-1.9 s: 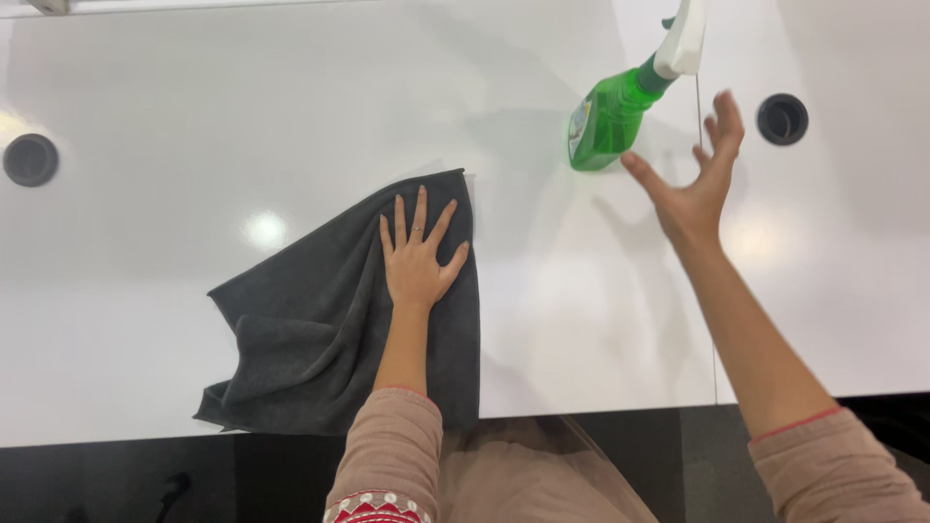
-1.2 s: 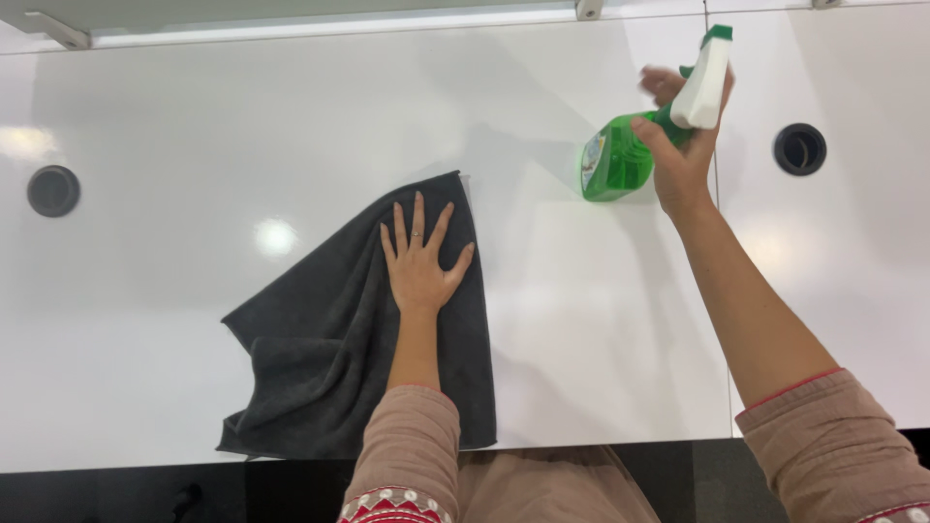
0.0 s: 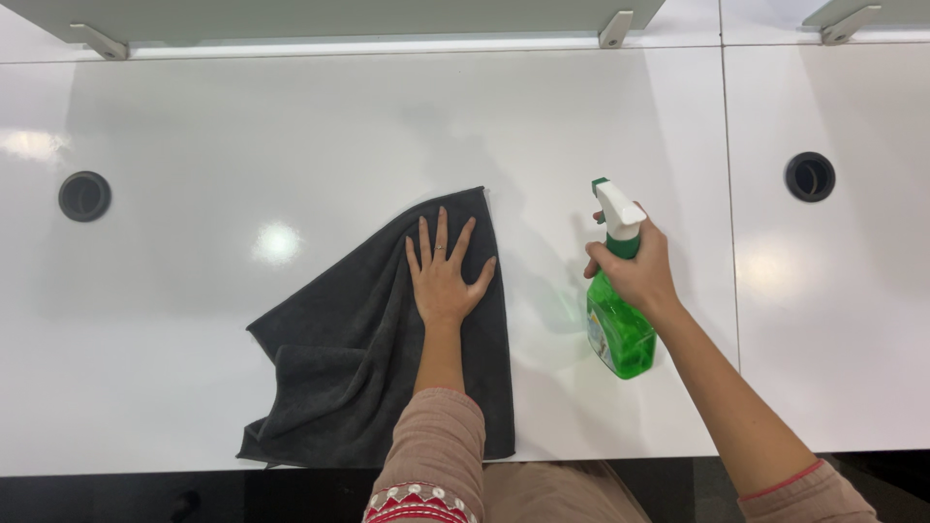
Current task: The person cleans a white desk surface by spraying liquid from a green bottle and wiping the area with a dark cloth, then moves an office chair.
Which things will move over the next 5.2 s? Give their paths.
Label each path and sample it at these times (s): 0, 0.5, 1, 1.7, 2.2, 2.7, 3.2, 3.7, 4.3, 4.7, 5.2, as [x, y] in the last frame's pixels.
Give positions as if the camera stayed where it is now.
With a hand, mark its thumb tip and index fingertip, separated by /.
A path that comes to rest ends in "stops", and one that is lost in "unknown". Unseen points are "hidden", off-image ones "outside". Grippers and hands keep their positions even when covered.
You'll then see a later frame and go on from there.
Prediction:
green spray bottle: [620, 298] [636, 322] [657, 409] [711, 455] [718, 340] [724, 425] [725, 513] [740, 456] [767, 313] [775, 323] [782, 399]
right hand: [592, 245]/[599, 217] [603, 262]/[607, 265] [616, 352]/[619, 326] [665, 397]/[663, 374] [704, 282]/[705, 280] [700, 378]/[703, 368] [702, 460]/[704, 446] [733, 400]/[745, 373] [742, 253]/[751, 249] [755, 261]/[759, 246] [758, 340]/[758, 330]

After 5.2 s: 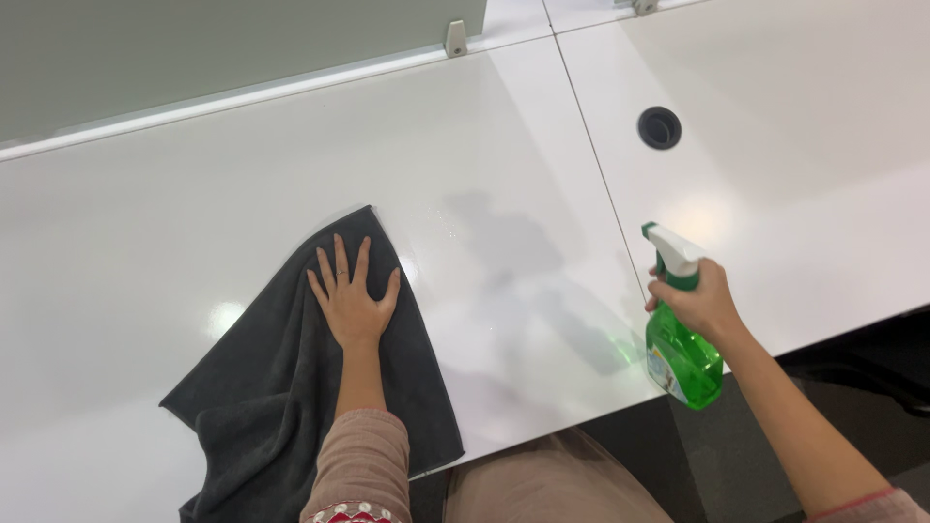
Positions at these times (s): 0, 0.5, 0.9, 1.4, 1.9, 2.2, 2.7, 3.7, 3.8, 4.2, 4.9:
green spray bottle: [682, 334] [705, 433] [697, 388] [704, 251] [770, 162] [689, 185] stops
dark gray cloth: [317, 378] [317, 378] [317, 378] [317, 378] [317, 378] [317, 378] [317, 378] [224, 249] [226, 226] [225, 163] [251, 118]
left hand: [397, 272]/[366, 239] [391, 266]/[360, 234] [390, 265]/[358, 233] [385, 268]/[353, 235] [370, 262]/[338, 230] [365, 258]/[334, 228] [358, 264]/[327, 234] [326, 201]/[287, 178] [324, 185]/[285, 162] [303, 117]/[264, 93] [393, 116]/[357, 86]
right hand: [654, 286]/[653, 277] [674, 372]/[674, 362] [684, 339]/[683, 316] [708, 233]/[721, 202] [792, 149]/[826, 129] [760, 180]/[845, 149] [628, 204]/[625, 203] [558, 137]/[562, 111] [555, 137]/[560, 111] [551, 135]/[556, 108] [543, 135]/[548, 107]

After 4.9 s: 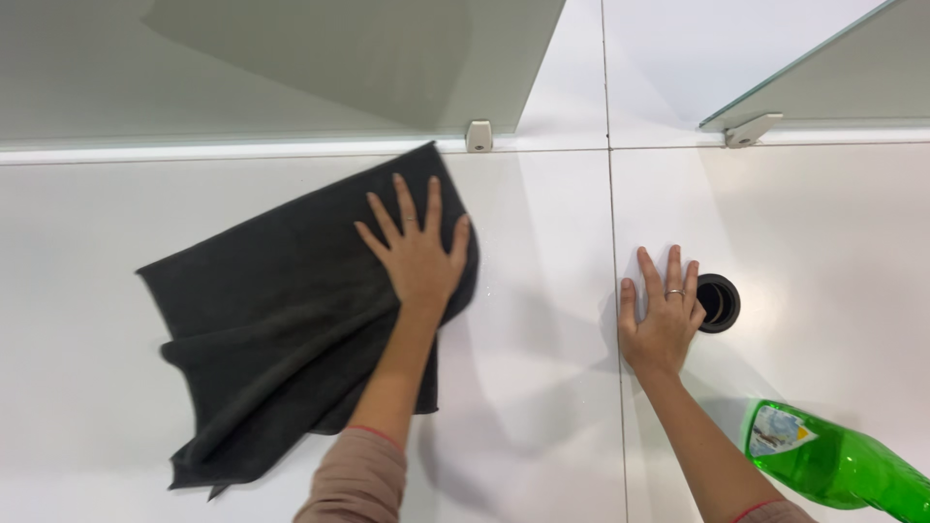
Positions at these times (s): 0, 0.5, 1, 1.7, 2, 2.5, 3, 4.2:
dark gray cloth: [308, 312] [433, 295] [448, 276] [403, 297] [322, 306] [328, 298] [413, 330] [449, 298]
left hand: [464, 220]/[433, 179] [600, 234]/[576, 185] [609, 202]/[591, 153] [476, 228]/[463, 182] [359, 246]/[340, 199] [401, 252]/[377, 208] [561, 298]/[541, 250] [589, 220]/[576, 177]

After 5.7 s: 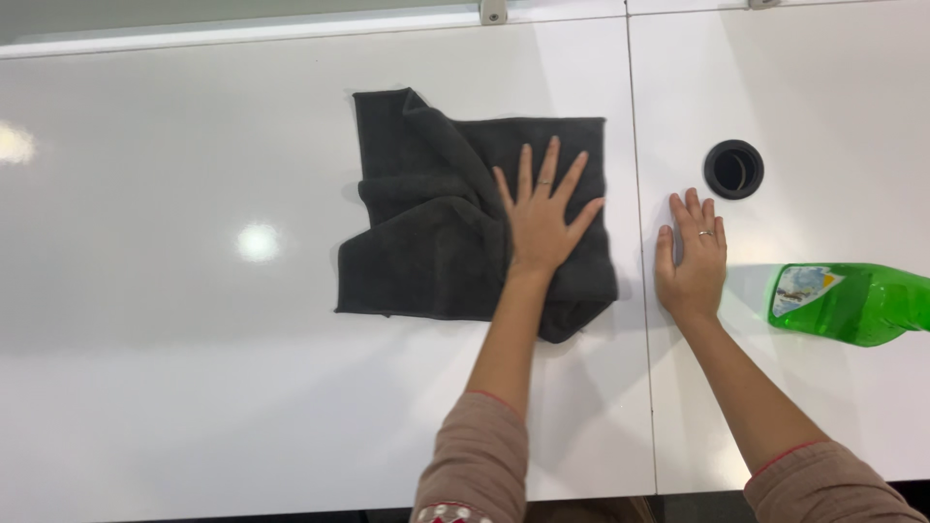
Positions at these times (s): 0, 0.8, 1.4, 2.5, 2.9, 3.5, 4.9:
dark gray cloth: [472, 218] [304, 254] [327, 271] [440, 313] [445, 313] [448, 275] [403, 288]
left hand: [599, 201]/[582, 154] [372, 246]/[358, 195] [461, 280]/[435, 226] [584, 301]/[583, 259] [582, 304]/[582, 263] [593, 270]/[588, 230] [482, 301]/[461, 262]
right hand: [667, 230]/[672, 197] [670, 222]/[672, 192] [663, 217]/[665, 187] [642, 313]/[640, 279] [640, 322]/[637, 286] [635, 269]/[630, 237] [638, 224]/[635, 194]

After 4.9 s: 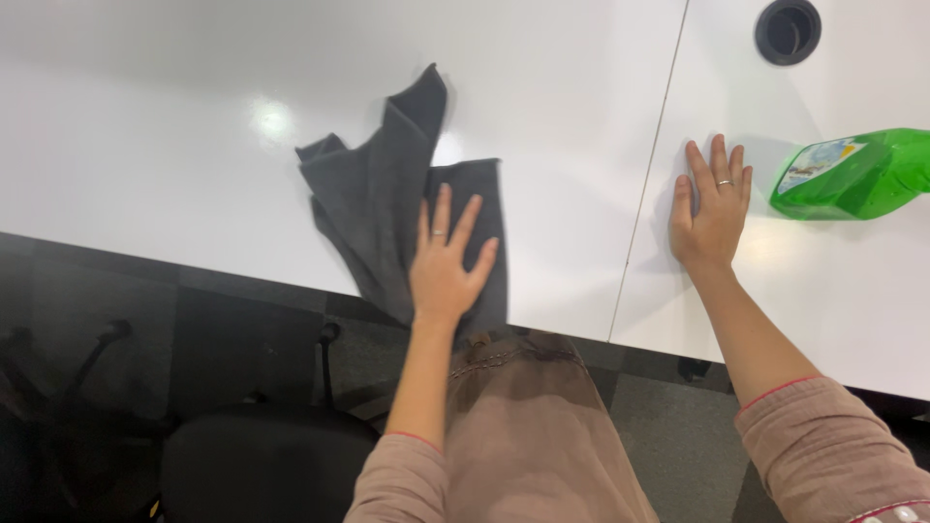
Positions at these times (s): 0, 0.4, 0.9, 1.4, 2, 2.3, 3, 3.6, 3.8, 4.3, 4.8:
green spray bottle: [865, 174] [865, 174] [865, 174] [865, 174] [865, 174] outside [825, 257] [812, 250] [788, 305] [744, 431] [728, 515]
dark gray cloth: [411, 218] [280, 211] [301, 210] [406, 201] [464, 220] [470, 236] stops
left hand: [493, 243]/[478, 198] [350, 228]/[321, 188] [419, 230]/[401, 187] [561, 214]/[564, 169] [622, 159]/[619, 110] [625, 159]/[619, 109] [624, 149]/[616, 97] [624, 142]/[614, 90] [624, 143]/[615, 91] [627, 149]/[618, 96] [627, 150]/[615, 97]
right hand: [684, 182]/[688, 146] [684, 179]/[688, 143] [685, 173]/[690, 138] [695, 166]/[707, 130] [864, 242]/outside [904, 209]/outside [788, 184]/[793, 148] [789, 169]/[793, 150] [750, 222]/[749, 211] [700, 352]/[699, 336] [692, 436]/[689, 417]

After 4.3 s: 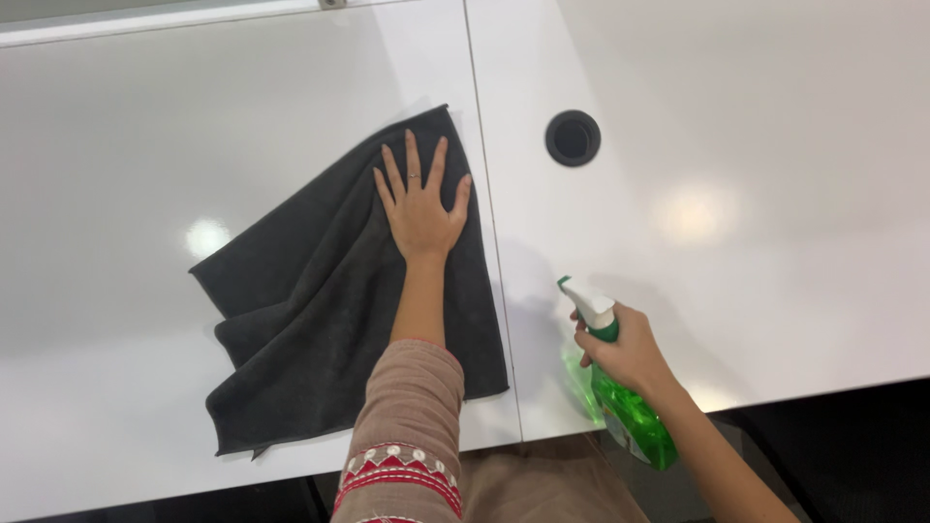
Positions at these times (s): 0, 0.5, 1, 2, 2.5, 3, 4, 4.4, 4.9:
green spray bottle: [625, 392] [652, 479] [686, 365] [695, 268] [698, 397] [759, 373] [846, 152] stops
left hand: [466, 178]/[443, 139] [466, 180]/[441, 140] [464, 171]/[437, 132] [460, 169]/[436, 129] [467, 172]/[440, 134] [464, 171]/[437, 131] [460, 165]/[433, 127] [460, 170]/[434, 133] [447, 174]/[423, 134]
right hand: [578, 334]/[577, 321] [609, 417]/[604, 401] [657, 316]/[658, 282] [649, 202]/[646, 191] [649, 327]/[653, 325] [718, 310]/[717, 288] [813, 167]/[862, 136] [789, 185]/[886, 163] [682, 134]/[687, 109]

